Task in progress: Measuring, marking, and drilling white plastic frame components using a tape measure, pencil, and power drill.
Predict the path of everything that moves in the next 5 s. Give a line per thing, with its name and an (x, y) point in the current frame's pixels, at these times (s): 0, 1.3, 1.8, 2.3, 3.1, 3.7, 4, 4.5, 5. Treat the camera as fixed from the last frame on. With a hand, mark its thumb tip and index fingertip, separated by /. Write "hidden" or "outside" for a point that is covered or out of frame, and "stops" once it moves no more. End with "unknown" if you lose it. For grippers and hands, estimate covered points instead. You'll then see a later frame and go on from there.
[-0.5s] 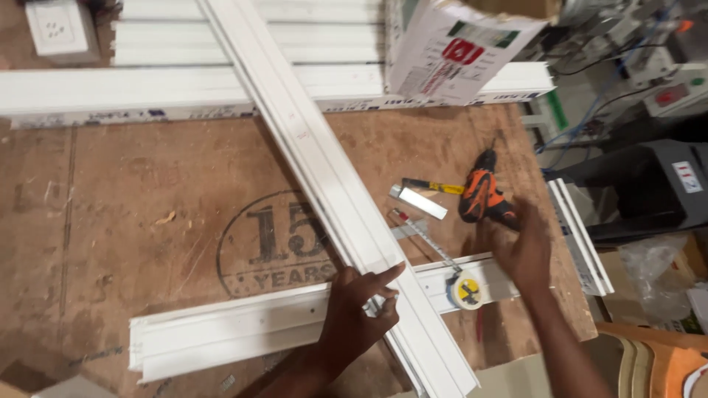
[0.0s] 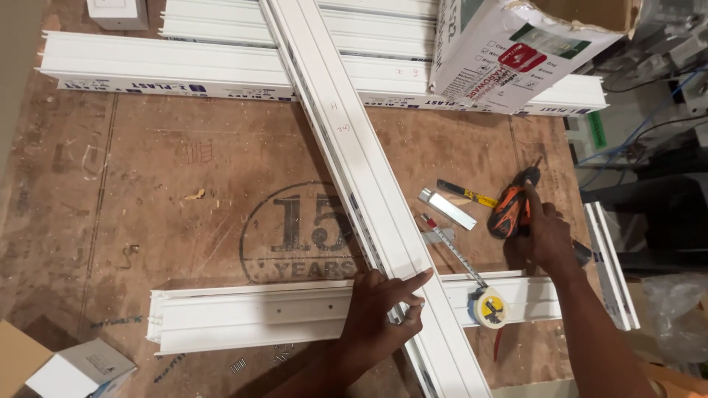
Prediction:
orange and black cordless drill: (513, 208) (518, 343) (515, 344) (506, 337) (524, 335) (521, 341) stops
left hand: (417, 310)/(429, 271) (417, 313)/(434, 275) (418, 313)/(434, 275) (417, 315)/(430, 275) (566, 382)/(572, 320) (551, 383)/(558, 313) (548, 376)/(551, 314) (550, 380)/(544, 323) (557, 380)/(545, 324)
right hand: (520, 242)/(531, 183) (510, 384)/(502, 329) (505, 385)/(497, 315) (497, 377)/(473, 306) (493, 368)/(502, 329) (489, 374)/(490, 331) (492, 371)/(491, 323) (491, 373)/(491, 331) (488, 371)/(487, 328)

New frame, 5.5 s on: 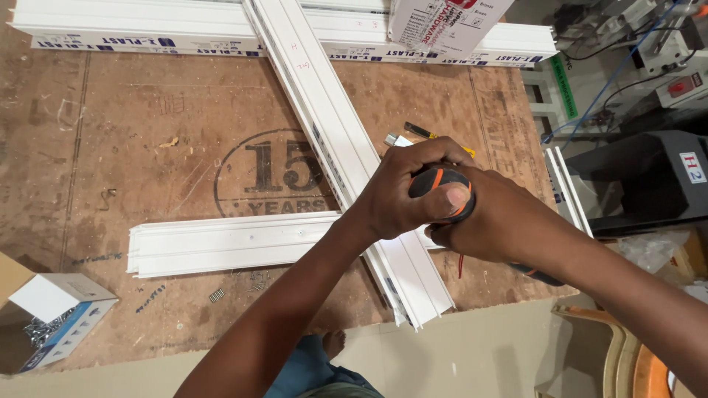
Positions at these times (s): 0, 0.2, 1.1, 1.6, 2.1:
left hand: (460, 199)/(466, 177) (458, 197)/(463, 175) (399, 197)/(399, 165) (239, 298)/(237, 285) (254, 282)/(252, 267)
right hand: (429, 236)/(430, 202) (429, 236)/(431, 203) (443, 237)/(429, 207) (444, 238)/(411, 209) (440, 233)/(410, 199)

